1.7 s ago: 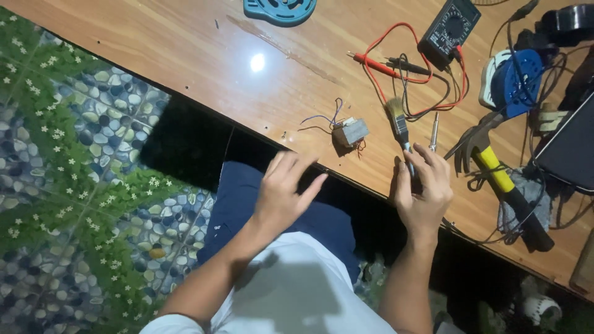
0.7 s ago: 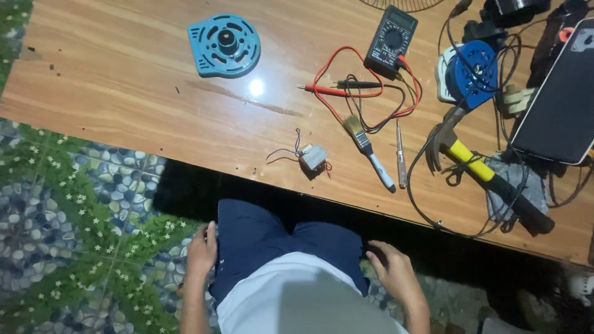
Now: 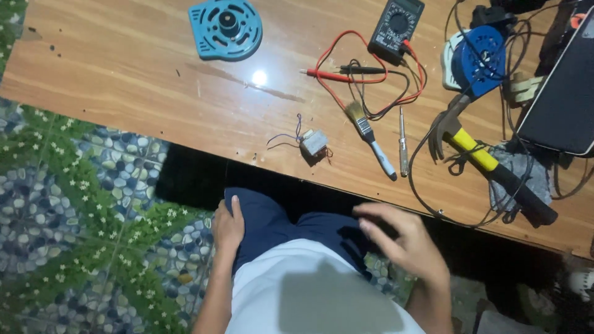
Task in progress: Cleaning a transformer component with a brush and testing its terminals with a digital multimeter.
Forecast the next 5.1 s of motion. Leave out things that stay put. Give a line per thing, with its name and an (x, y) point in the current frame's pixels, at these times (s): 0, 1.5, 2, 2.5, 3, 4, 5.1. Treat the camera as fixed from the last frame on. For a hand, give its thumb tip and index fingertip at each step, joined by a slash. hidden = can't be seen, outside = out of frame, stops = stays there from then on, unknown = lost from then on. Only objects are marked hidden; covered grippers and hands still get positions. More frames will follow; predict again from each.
black digital multimeter: (396, 28) (396, 28) (396, 28) (396, 28) (402, 22) (403, 32) (406, 20)
right hand: (364, 229)/(358, 211) (342, 160)/(339, 156) (341, 159)/(335, 157) (384, 105)/(380, 95) (417, 19)/(422, 17) (416, 27)/(419, 15) (417, 16)/outside

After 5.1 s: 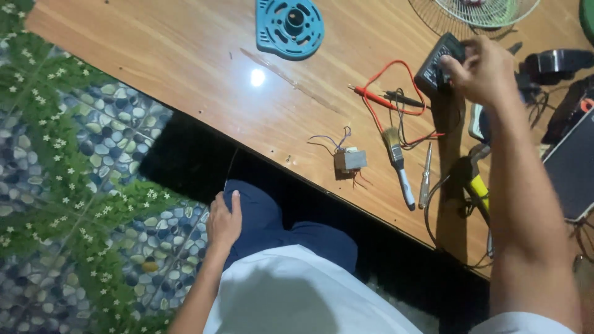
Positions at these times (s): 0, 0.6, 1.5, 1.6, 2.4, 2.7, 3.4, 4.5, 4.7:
black digital multimeter: (440, 64) (359, 58) (293, 106) (292, 104) (304, 104) (311, 101) (305, 69) (271, 66) (269, 68)
black test probe with lead: (405, 99) (405, 99) (405, 99) (405, 99) (405, 99) (405, 99) (405, 99) (373, 76) (365, 81)
paintbrush with pale handle: (399, 166) (399, 166) (399, 166) (399, 166) (399, 166) (399, 166) (416, 111) hidden hidden
left hand: (236, 195)/(223, 194) (237, 195)/(220, 181) (316, 135)/(293, 64) (316, 119)/(294, 71) (309, 122)/(292, 71) (308, 122)/(295, 68) (303, 94)/(282, 25) (274, 88)/(245, 39) (278, 87)/(243, 42)
right hand: (448, 63)/(468, 44) (360, 88)/(376, 28) (313, 93)/(321, 91) (311, 94)/(321, 90) (345, 81)/(350, 73) (433, 87)/(437, 79) (404, 105)/(416, 88) (394, 82)/(395, 75) (386, 86)/(390, 78)

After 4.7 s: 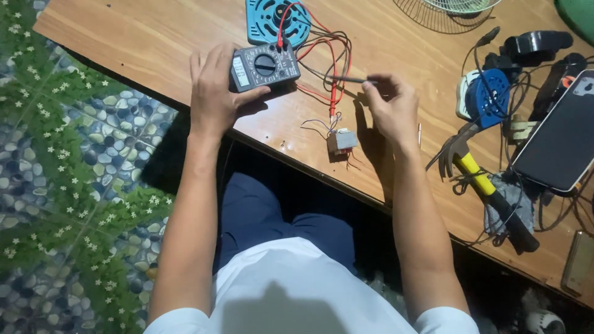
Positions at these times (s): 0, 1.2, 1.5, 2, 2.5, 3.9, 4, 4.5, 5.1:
black digital multimeter: (265, 67) outside outside outside outside (242, 18) (246, 20) (256, 33) (256, 36)
red test probe with lead: (333, 98) (363, 76) (406, 70) (439, 57) (454, 77) (343, 95) (345, 88) (352, 64) (357, 85)
black test probe with lead: (348, 79) (334, 71) stops
left hand: (271, 91)/(239, 51) (305, 30)/outside (290, 28)/outside (247, 25)/outside (218, 24)/outside (256, 43)/outside (258, 46)/(205, 0) (267, 55)/(223, 10) (349, 99)/(334, 99)
right hand: (367, 87)/(369, 80) outside outside (488, 11)/outside (503, 20)/(503, 7) (347, 108)/(351, 101) (351, 101)/(355, 93) (357, 79)/(362, 76) (354, 96)/(357, 89)

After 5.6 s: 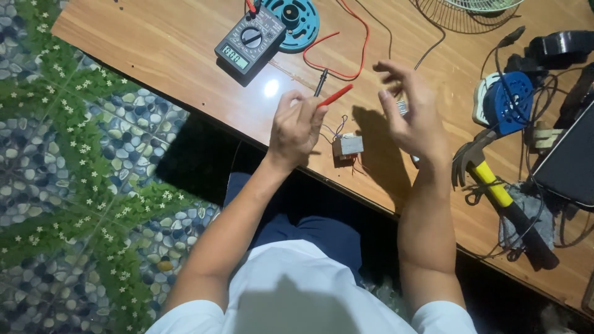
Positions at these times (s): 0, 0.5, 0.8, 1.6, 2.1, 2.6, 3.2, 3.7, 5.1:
red test probe with lead: (335, 96) (335, 133) (336, 140) (329, 142) (328, 144) (330, 146) (324, 145) (326, 145) (286, 138)
left hand: (327, 107)/(324, 107) (324, 144)/(323, 142) (323, 150)/(323, 150) (319, 150)/(317, 152) (318, 153)/(316, 155) (321, 152)/(312, 157) (316, 152)/(308, 159) (317, 151)/(310, 158) (280, 146)/(283, 153)
right hand: (384, 91)/(381, 61) (397, 107)/(394, 92) (405, 103)/(401, 93) (405, 106)/(401, 98) (391, 105)/(390, 100) (388, 119)/(386, 110) (345, 127)/(346, 120) (378, 124)/(371, 84) (348, 104)/(348, 79)

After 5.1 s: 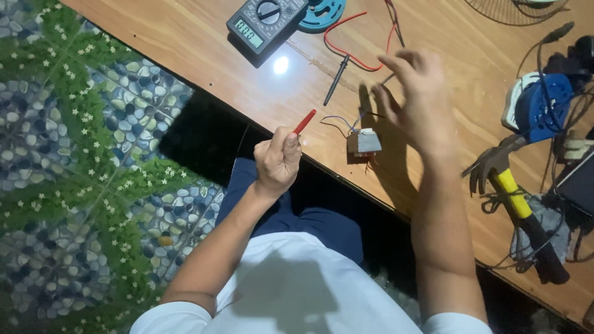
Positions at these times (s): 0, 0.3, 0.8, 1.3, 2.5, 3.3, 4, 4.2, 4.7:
red test probe with lead: (304, 122) (302, 123) (304, 121) (299, 116) (300, 117) (309, 126) (307, 125) (308, 126) (316, 134)
left hand: (298, 131)/(300, 138) (295, 133)/(298, 138) (298, 131)/(299, 138) (291, 127)/(294, 134) (292, 128)/(295, 136) (299, 134)/(298, 145) (298, 135)/(297, 146) (298, 136)/(297, 145) (303, 142)/(301, 151)
right hand: (378, 86)/(383, 56) (371, 72)/(371, 68) (440, 50)/(443, 42) (391, 75)/(402, 63) (377, 72)/(367, 72) (389, 84)/(375, 88) (391, 89)/(382, 98) (394, 89)/(385, 100) (394, 90)/(385, 109)

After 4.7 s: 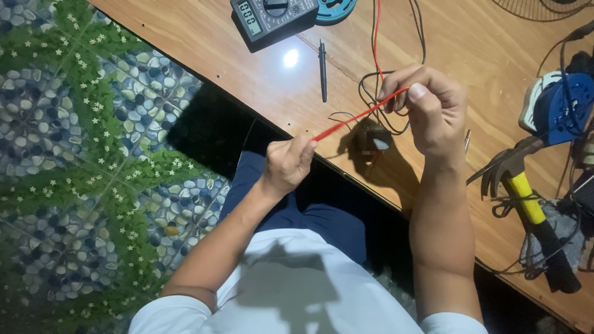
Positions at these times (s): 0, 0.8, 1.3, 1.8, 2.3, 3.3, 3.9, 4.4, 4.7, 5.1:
red test probe with lead: (328, 132) (330, 130) (330, 131) (282, 83) (266, 45) (289, 45) (291, 45) (282, 43) stops
black test probe with lead: (323, 72) (323, 72) (323, 72) (323, 72) (315, 75) (327, 116) (327, 114) (316, 107) stops
left hand: (314, 140)/(312, 148) (320, 138)/(310, 149) (320, 140)/(311, 150) (282, 101)/(289, 118) (258, 70)/(282, 88) (281, 70)/(297, 90) (287, 71)/(304, 85) (274, 68)/(301, 76) stops
right hand: (414, 90)/(402, 110) (357, 124)/(358, 123) (350, 123)/(351, 121) (373, 72)/(378, 65) (323, 89)/(332, 84) (363, 97)/(370, 103) (399, 85)/(409, 73) (385, 106)/(406, 95) (389, 103)/(411, 95) (392, 101)/(415, 96)

